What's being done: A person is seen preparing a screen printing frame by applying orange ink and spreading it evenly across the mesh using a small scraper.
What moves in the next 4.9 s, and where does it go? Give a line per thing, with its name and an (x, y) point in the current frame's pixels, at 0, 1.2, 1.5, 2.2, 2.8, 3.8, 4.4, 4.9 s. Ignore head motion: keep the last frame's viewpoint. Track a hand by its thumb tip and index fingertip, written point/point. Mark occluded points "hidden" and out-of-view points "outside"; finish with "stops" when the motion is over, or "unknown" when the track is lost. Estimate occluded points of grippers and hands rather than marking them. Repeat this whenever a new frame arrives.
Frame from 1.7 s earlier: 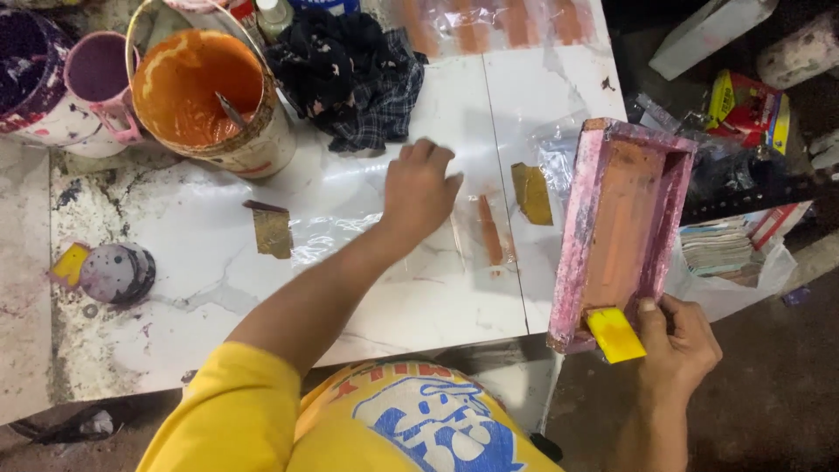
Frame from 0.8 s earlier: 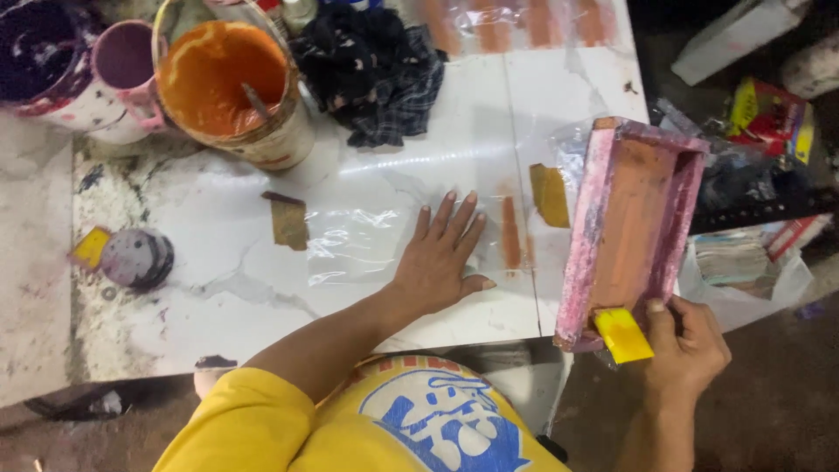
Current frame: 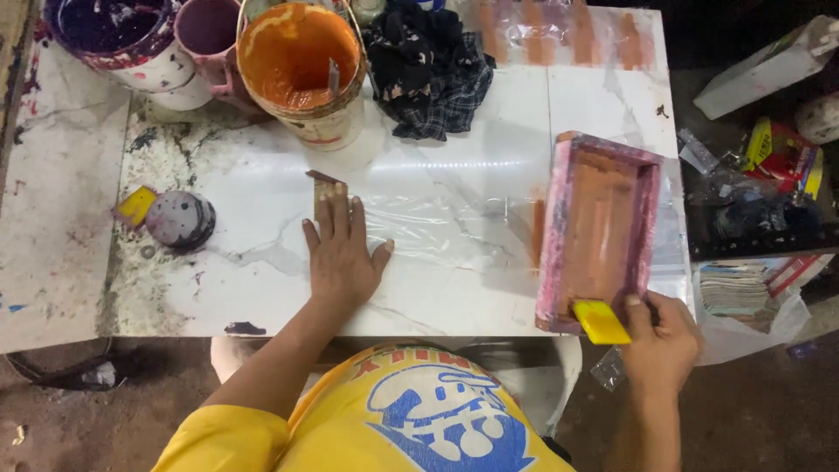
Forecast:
pink wooden screen printing frame: (599, 236) (493, 236) (493, 237) (486, 236) (483, 231) (488, 228) (487, 221) (483, 220)
yellow square scraper: (600, 321) (480, 299) stops
clear plastic sheet: (443, 231) (426, 220) stops
left hand: (389, 241)/(355, 200) (438, 282)/(436, 260) (434, 277)/(435, 257) (426, 279)/(430, 255) (419, 275)/(418, 247) (425, 276)/(422, 246) (428, 280)/(431, 248) (433, 278)/(428, 250)
right hand: (636, 301)/(639, 294) (531, 288)/(539, 291) (538, 293)/(539, 286) (538, 294)/(535, 284) (510, 303)/(531, 277) (512, 299)/(536, 268) (522, 306)/(537, 270) (522, 308)/(543, 270)

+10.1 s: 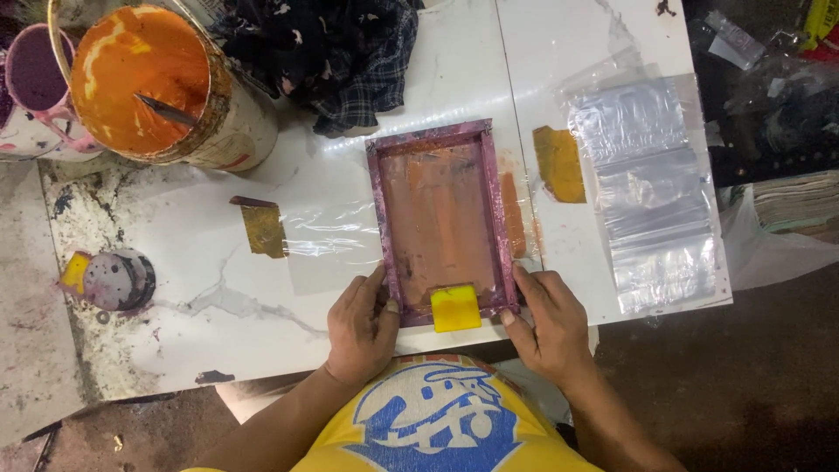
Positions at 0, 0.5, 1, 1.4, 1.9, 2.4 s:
pink wooden screen printing frame: (440, 222) (442, 223) (441, 230) (439, 238) stops

